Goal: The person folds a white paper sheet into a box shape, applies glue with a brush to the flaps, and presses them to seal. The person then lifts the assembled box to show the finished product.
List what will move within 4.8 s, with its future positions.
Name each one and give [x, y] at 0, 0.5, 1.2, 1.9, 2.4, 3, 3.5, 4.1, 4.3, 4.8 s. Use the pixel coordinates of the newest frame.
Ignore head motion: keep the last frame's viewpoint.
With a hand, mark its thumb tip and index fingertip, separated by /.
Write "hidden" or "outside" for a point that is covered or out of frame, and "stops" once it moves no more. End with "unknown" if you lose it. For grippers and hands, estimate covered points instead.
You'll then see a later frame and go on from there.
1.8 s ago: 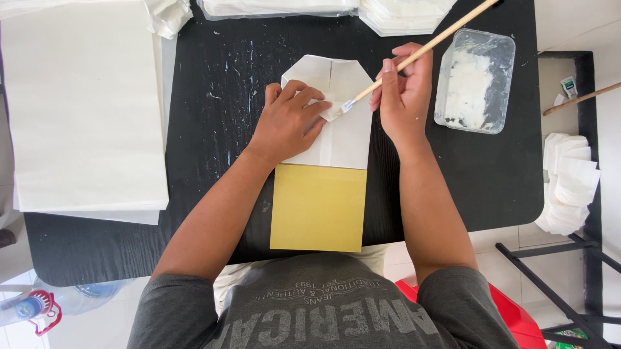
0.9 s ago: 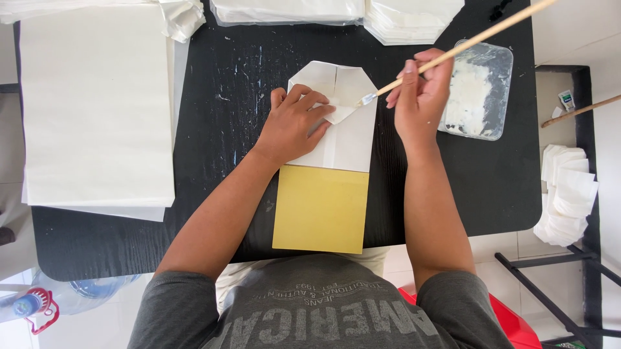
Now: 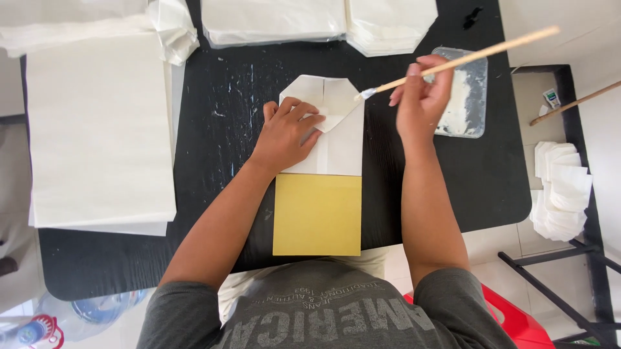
wooden glue brush: [456, 63] [492, 79] [465, 78] [461, 87] stops
left hand: [318, 130]/[321, 121] [317, 131]/[322, 121] [316, 131]/[316, 122] [315, 130]/[312, 110] [306, 123]/[306, 108] [302, 105]/[298, 95] [323, 119]/[311, 93] [311, 137]/[297, 112] [309, 136]/[293, 105] [310, 142]/[294, 105]
right hand: [415, 67]/[418, 64] [505, 106]/[487, 74] [463, 90]/[483, 59] [440, 93]/[472, 55] [339, 131]/[331, 101] [326, 110]/[326, 92] [327, 113]/[325, 106] [318, 112]/[313, 91] [321, 108]/[320, 86] [329, 112]/[321, 85]

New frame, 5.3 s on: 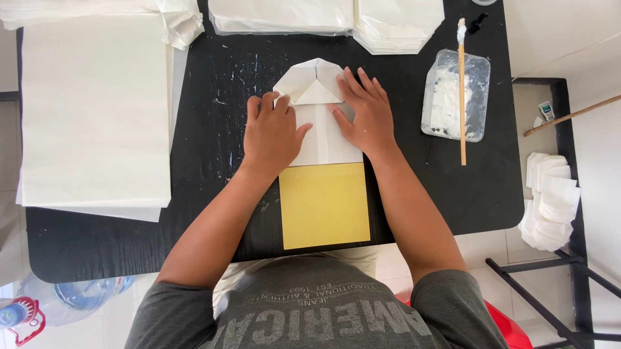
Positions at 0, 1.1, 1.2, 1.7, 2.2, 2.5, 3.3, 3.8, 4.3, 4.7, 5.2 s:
wooden glue brush: [462, 92] [462, 92] [462, 92] [462, 92] [462, 92] [462, 92] [462, 92] [460, 95] [479, 95] [563, 109] [589, 97]
left hand: [312, 127]/[288, 115] [309, 126]/[298, 99] [322, 121]/[316, 89] [331, 130]/[322, 93] [311, 118]/[304, 92] [313, 123]/[304, 90] [308, 125]/[299, 94] [309, 122]/[298, 94] stops
right hand: [330, 106]/[335, 80] [343, 109]/[334, 80] [343, 108]/[335, 80] [341, 107]/[335, 80] [330, 106]/[324, 76] [324, 108]/[313, 81] [373, 90]/[363, 87] [444, 121]/[450, 116] [488, 119]/[463, 106] [548, 146]/[570, 107] [583, 90]/[567, 87]

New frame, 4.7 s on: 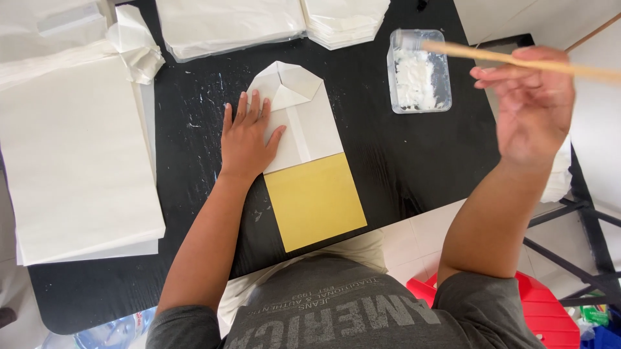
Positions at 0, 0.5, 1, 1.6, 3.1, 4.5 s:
wooden glue brush: [514, 60] [535, 43] [505, 34] [526, 40] [361, 42] [336, 57]
left hand: [282, 127]/[267, 101] [281, 126]/[266, 99] [271, 117]/[268, 95] [256, 107]/[246, 83] [325, 118]/[304, 78] [324, 117]/[305, 81]
right hand: [508, 98]/[518, 56] [525, 38]/[512, 38] [496, 27]/[496, 26] [503, 33]/[503, 32] [331, 44]/[334, 40] [305, 62]/[309, 56]

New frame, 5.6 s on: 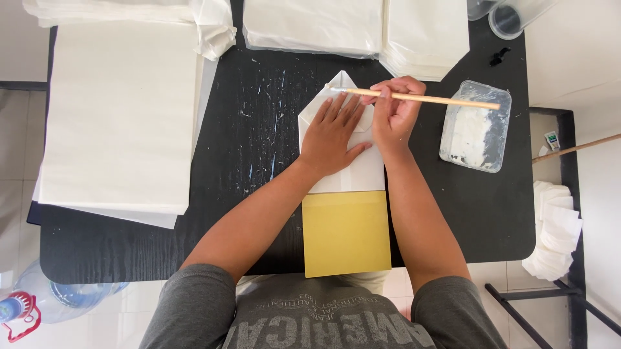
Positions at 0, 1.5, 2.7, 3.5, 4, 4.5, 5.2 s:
wooden glue brush: [414, 98] [409, 108] [423, 110] [436, 105] [434, 111] [432, 113] [441, 112]
left hand: [371, 146]/[364, 106] [371, 146]/[364, 106] [371, 146]/[363, 106] [348, 105]/[340, 60] stops
right hand: [385, 90]/[396, 81] [387, 95]/[399, 81] [399, 95]/[413, 82] [407, 91]/[420, 83] [404, 95]/[415, 86] [405, 98]/[415, 90] [406, 99]/[416, 88]

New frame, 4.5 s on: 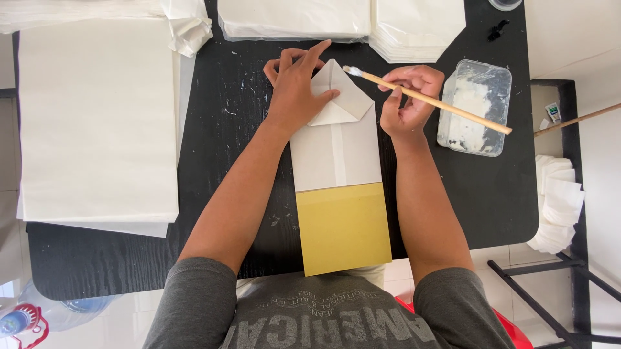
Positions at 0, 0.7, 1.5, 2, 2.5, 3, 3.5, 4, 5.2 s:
wooden glue brush: [427, 100] [437, 98] [424, 92] [434, 93] [439, 91] [521, 116] [597, 148] [505, 100] [490, 110]
left hand: [337, 94]/[328, 43] [336, 95]/[327, 45] [336, 94]/[326, 45] [337, 95]/[327, 46] [336, 94]/[326, 45] [335, 94]/[326, 45] [336, 94]/[327, 48] [336, 95]/[326, 49] [324, 85]/[326, 48]
right hand: [398, 84]/[408, 75] [399, 86]/[409, 73] [388, 81]/[397, 69] [397, 82]/[404, 71] [404, 79]/[404, 78] [510, 117]/[514, 88] [585, 135]/[575, 139] [495, 114]/[490, 89] [380, 81]/[376, 63]

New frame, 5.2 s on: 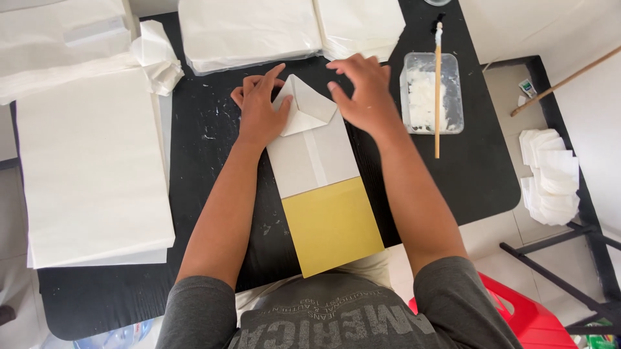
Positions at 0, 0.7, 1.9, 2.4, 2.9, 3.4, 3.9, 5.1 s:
left hand: [288, 98]/[283, 66] [290, 102]/[289, 70] [304, 131]/[301, 119] [301, 132]/[294, 119] [303, 132]/[290, 116] [302, 132]/[295, 117] [297, 125]/[288, 118] [297, 125]/[290, 109]
right hand: [333, 84]/[327, 70] [308, 105]/[302, 83] [321, 116]/[301, 114] [317, 110]/[314, 113] [314, 109]/[308, 108] [305, 119]/[311, 123] [313, 109]/[307, 105] [303, 126]/[304, 113]

